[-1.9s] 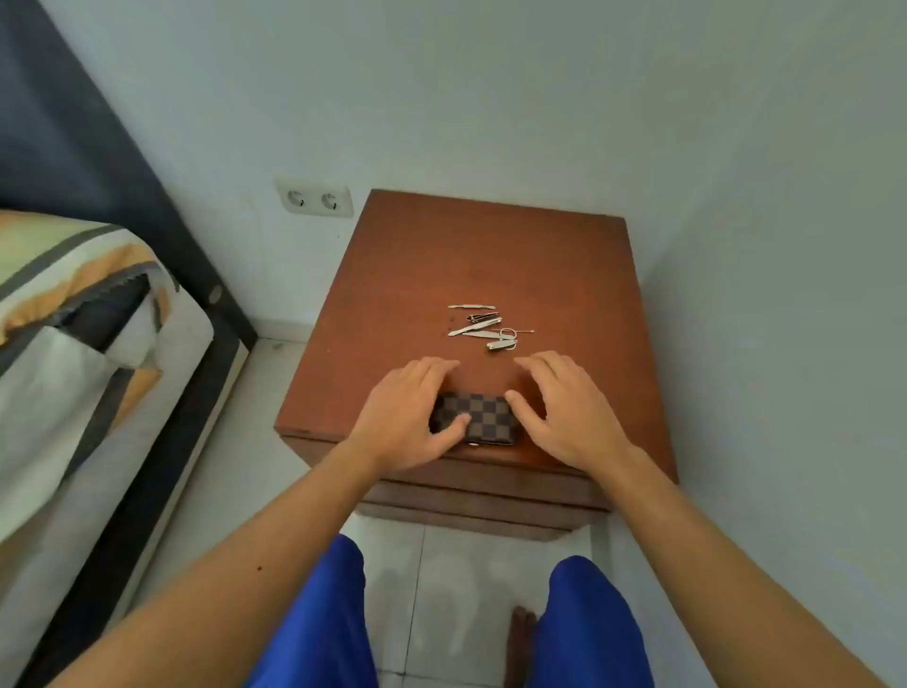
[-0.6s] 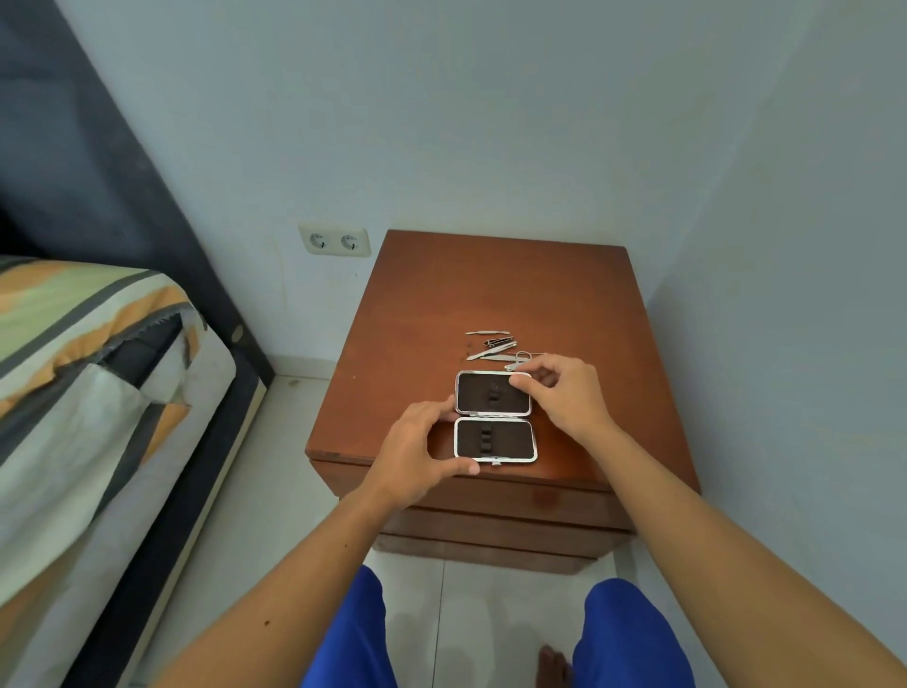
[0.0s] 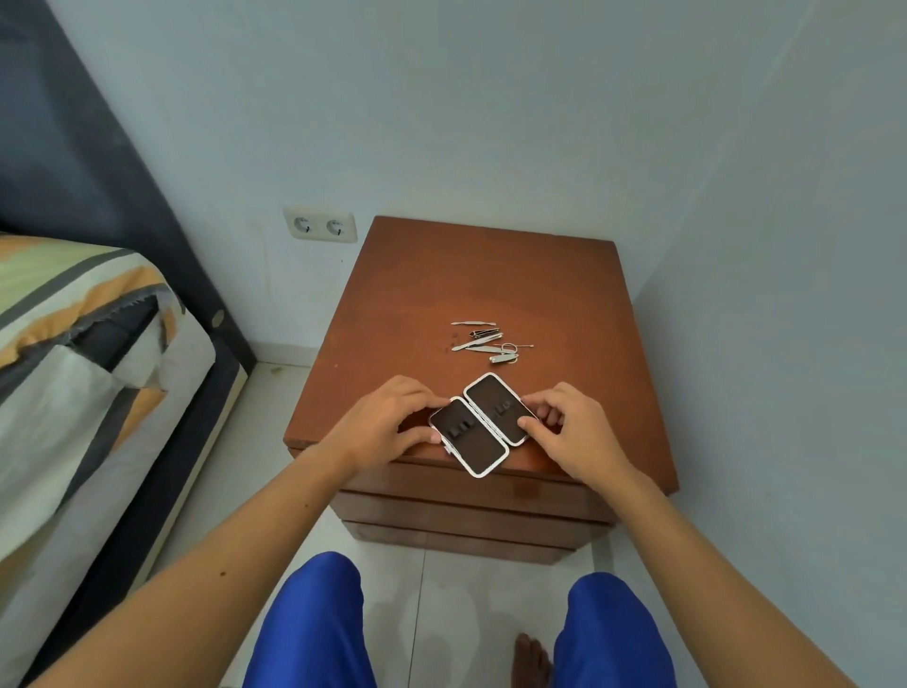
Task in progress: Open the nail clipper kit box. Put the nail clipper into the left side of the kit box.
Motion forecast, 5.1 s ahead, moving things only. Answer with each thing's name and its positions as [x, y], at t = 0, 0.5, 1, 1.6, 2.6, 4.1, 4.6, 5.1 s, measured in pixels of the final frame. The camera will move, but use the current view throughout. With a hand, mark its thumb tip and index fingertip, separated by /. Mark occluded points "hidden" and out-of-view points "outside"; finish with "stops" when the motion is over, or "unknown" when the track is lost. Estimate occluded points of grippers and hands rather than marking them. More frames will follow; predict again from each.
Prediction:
silver nail clipper: [503, 357] [503, 357] [503, 357] [503, 357] [503, 356] [466, 412] stops
left hand: [442, 430]/[446, 397] [429, 408]/[447, 384] stops
right hand: [523, 423]/[518, 405] [513, 455]/[523, 441] [511, 456]/[527, 445] [511, 458]/[525, 433] [497, 361]/[502, 355] [461, 435]/[461, 402] [462, 421]/[465, 395] [479, 334]/[471, 329]

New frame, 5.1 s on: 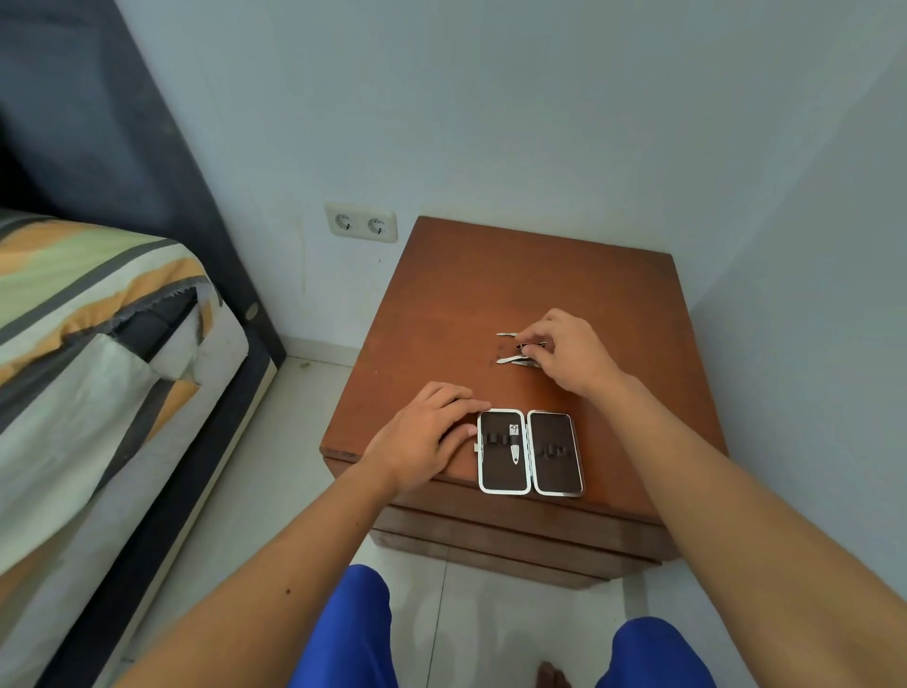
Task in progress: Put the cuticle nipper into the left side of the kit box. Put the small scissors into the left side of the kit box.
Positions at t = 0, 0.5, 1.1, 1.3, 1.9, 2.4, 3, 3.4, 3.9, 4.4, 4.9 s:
slanted cuticle nipper: [526, 345] [529, 344] [532, 343] [536, 344] [523, 361] [505, 407] [495, 434] [495, 442] stops
small scissors: [529, 363] [529, 363] [529, 363] [529, 363] [529, 363] [529, 363] [529, 363] [529, 363] [529, 363] [543, 382] [562, 378]
right hand: [526, 348]/[518, 341] [535, 351]/[527, 346] [540, 350]/[531, 339] [540, 351]/[539, 346] [510, 377]/[528, 368] [490, 413]/[508, 393] [482, 448]/[493, 419] [488, 462]/[492, 423] [548, 387]/[547, 383] [548, 391]/[554, 392] [575, 381]/[569, 387]

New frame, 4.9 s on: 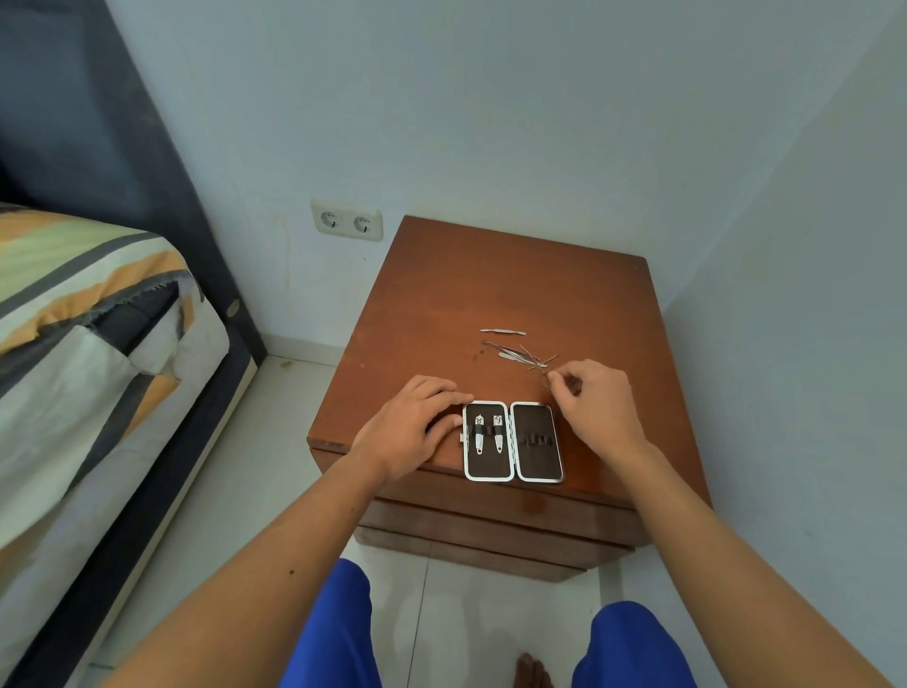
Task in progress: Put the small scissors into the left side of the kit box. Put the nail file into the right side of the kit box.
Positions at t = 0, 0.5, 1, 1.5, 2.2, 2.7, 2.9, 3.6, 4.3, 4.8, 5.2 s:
small scissors: [543, 369] [532, 421] [500, 471] [497, 466] [494, 463] [488, 452] [491, 443] stops
slim metal nail file: [509, 350] [509, 350] [509, 350] [509, 350] [509, 350] [509, 350] [509, 350] [509, 350] [509, 350] [502, 350] [529, 375]
right hand: [555, 373]/[549, 379] [551, 425]/[549, 420] [520, 479]/[518, 476] [516, 483]/[515, 478] [486, 493]/[491, 426] [484, 469]/[484, 414] [482, 460]/[485, 407] [478, 446]/[478, 407] [516, 380]/[515, 374] [508, 351]/[509, 352] [527, 381]/[530, 354]

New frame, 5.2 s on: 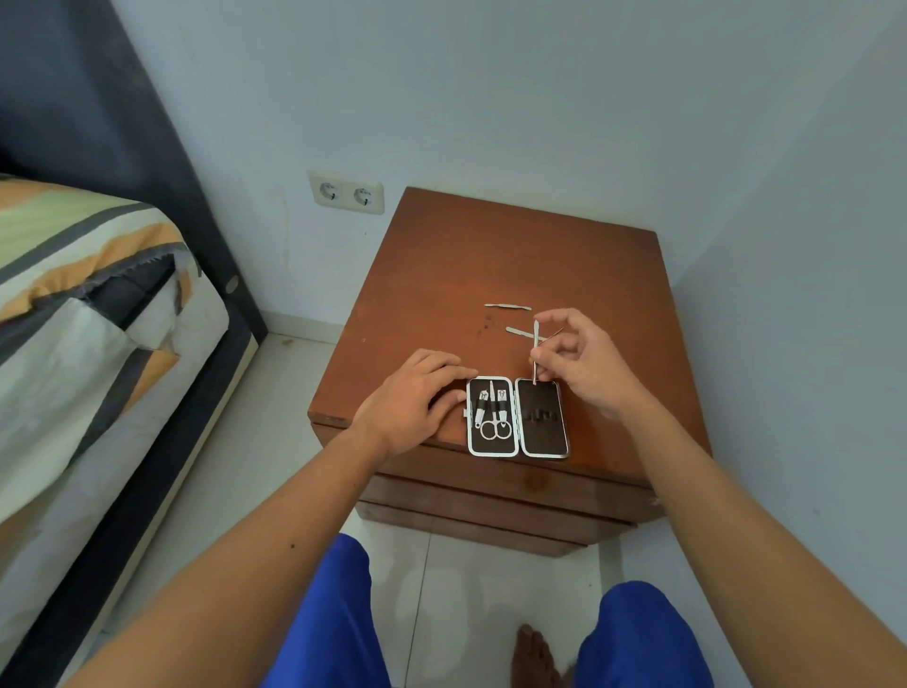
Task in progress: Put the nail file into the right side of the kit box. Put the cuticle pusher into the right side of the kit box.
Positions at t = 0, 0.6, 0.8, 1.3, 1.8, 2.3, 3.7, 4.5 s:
slim metal nail file: [536, 350] [541, 380] [542, 382] [539, 410] [540, 420] stops
thin cuticle pusher: [553, 337] [553, 337] [553, 337] [553, 337] [553, 337] [553, 337] [557, 337] [545, 405]
right hand: [534, 356]/[536, 329] [537, 385]/[537, 344] [537, 386]/[537, 355] [537, 415]/[534, 372] [542, 446]/[533, 397] [547, 404]/[545, 382] [555, 351]/[552, 318] [538, 394]/[540, 376]

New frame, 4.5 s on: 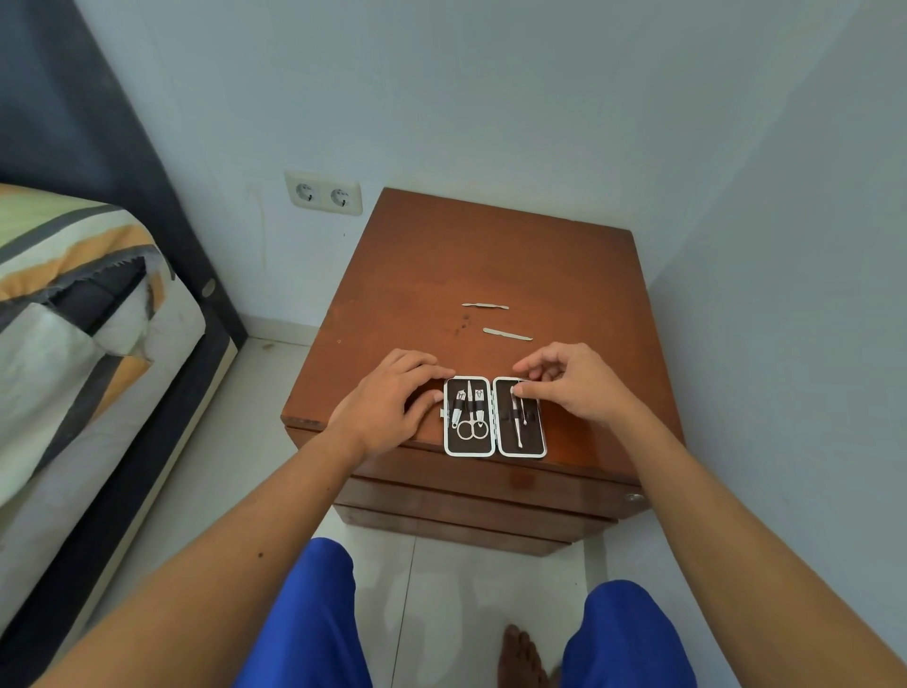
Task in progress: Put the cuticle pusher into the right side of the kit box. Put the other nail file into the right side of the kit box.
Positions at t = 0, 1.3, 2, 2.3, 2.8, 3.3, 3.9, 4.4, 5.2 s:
thin cuticle pusher: [522, 403] [522, 402] [524, 415] stops
flat metal nail file: [506, 335] [506, 335] [506, 335] [506, 335] [506, 335] [503, 333] [503, 350] [518, 385] [507, 399]
right hand: [514, 393]/[516, 374] [519, 388]/[524, 375] [523, 443]/[519, 391] [524, 435]/[522, 405] [523, 439]/[522, 413] [500, 331]/[494, 330] [507, 346]/[505, 349] [520, 373]/[515, 360] [507, 389]/[507, 374]

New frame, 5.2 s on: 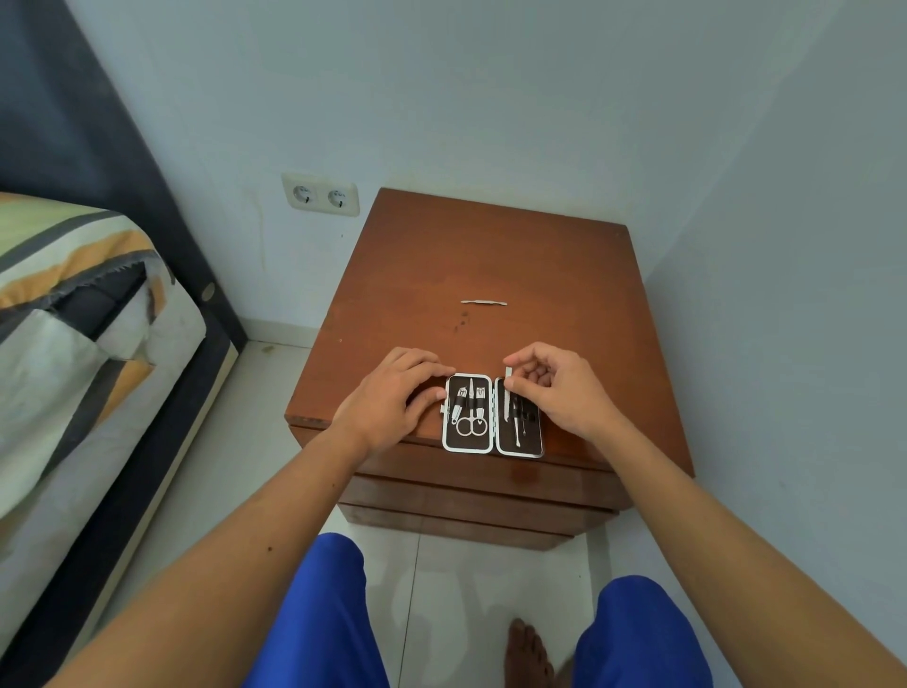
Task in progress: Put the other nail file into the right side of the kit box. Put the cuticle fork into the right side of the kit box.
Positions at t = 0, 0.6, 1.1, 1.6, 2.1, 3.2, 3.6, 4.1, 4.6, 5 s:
flat metal nail file: [507, 393] [505, 388] [503, 410] [505, 420] stops
metal cuticle fork: [483, 302] [483, 302] [483, 302] [483, 302] [483, 302] [541, 355] [537, 380] [534, 385] [529, 395] [532, 407]
right hand: [507, 384]/[507, 369] [506, 378]/[507, 363] [500, 430]/[501, 381] [505, 439]/[507, 412] [508, 339]/[503, 333] [536, 368]/[533, 342] [534, 380]/[537, 358] [531, 387]/[534, 362] [527, 434]/[523, 360] [527, 431]/[525, 378]

